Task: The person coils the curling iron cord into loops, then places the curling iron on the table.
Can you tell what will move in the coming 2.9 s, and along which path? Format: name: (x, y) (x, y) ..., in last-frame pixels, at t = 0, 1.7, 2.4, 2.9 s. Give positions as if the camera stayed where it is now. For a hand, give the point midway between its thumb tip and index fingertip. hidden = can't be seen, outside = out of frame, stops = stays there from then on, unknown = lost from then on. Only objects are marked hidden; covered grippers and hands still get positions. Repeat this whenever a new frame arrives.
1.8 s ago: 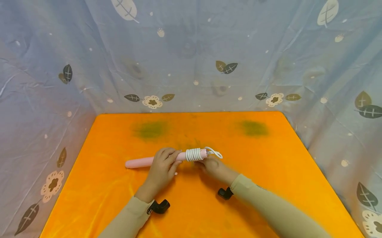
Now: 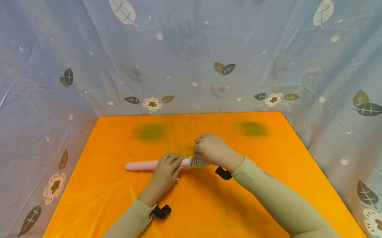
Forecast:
pink curling iron: (167, 164) (164, 158) (162, 151) (163, 151)
white curling iron cord: (197, 163) (191, 154) (191, 146) (191, 147)
left hand: (185, 164) (180, 156) (180, 148) (181, 148)
right hand: (197, 160) (186, 159) stops

